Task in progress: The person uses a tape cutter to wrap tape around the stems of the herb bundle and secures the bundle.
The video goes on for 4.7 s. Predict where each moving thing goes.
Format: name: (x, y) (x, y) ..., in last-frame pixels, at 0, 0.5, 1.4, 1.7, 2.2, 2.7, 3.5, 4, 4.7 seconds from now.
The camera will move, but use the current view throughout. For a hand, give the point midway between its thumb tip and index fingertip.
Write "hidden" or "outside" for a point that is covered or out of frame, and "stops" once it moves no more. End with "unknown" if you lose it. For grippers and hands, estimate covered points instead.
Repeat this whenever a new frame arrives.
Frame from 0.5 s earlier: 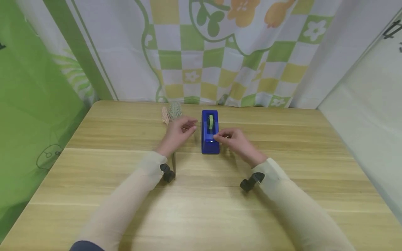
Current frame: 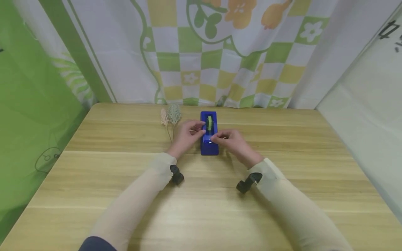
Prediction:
strip of clear tape: hidden hidden hidden hidden (212, 136) (212, 140) (213, 145) (214, 149) (214, 153)
right hand: (214, 139) (214, 139) (215, 135) (216, 136) (217, 140) (217, 145) (218, 154) (218, 160) (219, 169)

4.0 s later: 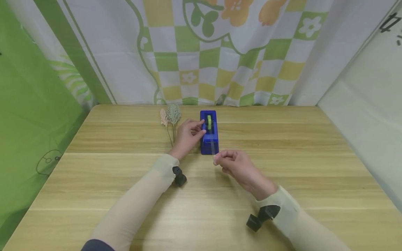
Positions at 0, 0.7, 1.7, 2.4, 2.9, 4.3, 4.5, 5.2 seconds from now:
pink and green herb bundle: (171, 128) (171, 128) (171, 128) (171, 128) (171, 128) (171, 130) (169, 129) (161, 117)
strip of clear tape: (213, 149) (213, 152) (213, 157) stops
left hand: (208, 126) (208, 126) (208, 126) (208, 126) (205, 122) (173, 142) (171, 142) (163, 129)
right hand: (218, 159) (219, 168) (218, 179) stops

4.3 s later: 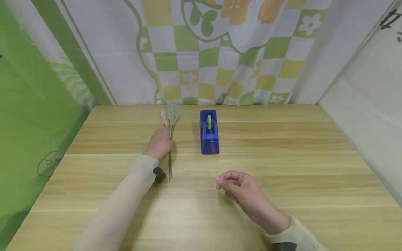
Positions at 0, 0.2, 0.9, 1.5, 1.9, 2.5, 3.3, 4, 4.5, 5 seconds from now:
pink and green herb bundle: (171, 130) (169, 129) (161, 117) (159, 130) (153, 156) (169, 170) (203, 166) (226, 167) (229, 168) (230, 168)
left hand: (174, 142) (172, 142) (163, 129) (147, 143) (138, 166) (154, 175) (190, 171) (208, 172) stops

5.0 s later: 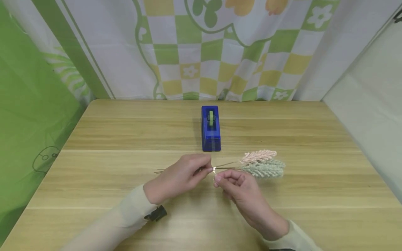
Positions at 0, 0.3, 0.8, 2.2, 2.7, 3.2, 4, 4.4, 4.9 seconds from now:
right hand: (217, 179) (218, 179) (218, 176) (216, 176) (210, 194) (221, 168) (218, 166) stops

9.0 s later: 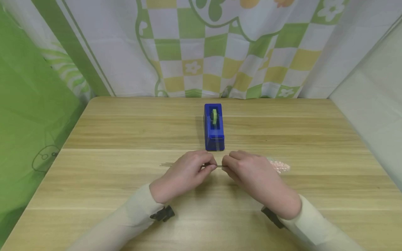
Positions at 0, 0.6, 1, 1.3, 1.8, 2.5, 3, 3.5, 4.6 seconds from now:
pink and green herb bundle: (234, 166) (233, 165) (234, 164) (234, 164) (234, 163) (233, 161) (233, 160) (234, 159) (233, 157)
left hand: (219, 167) (219, 166) (218, 166) (218, 164) (218, 164) (217, 163) (218, 162) (218, 161) (217, 158)
right hand: (228, 168) (227, 168) (225, 166) (227, 165) (228, 165) (228, 163) (228, 162) (228, 163) (231, 160)

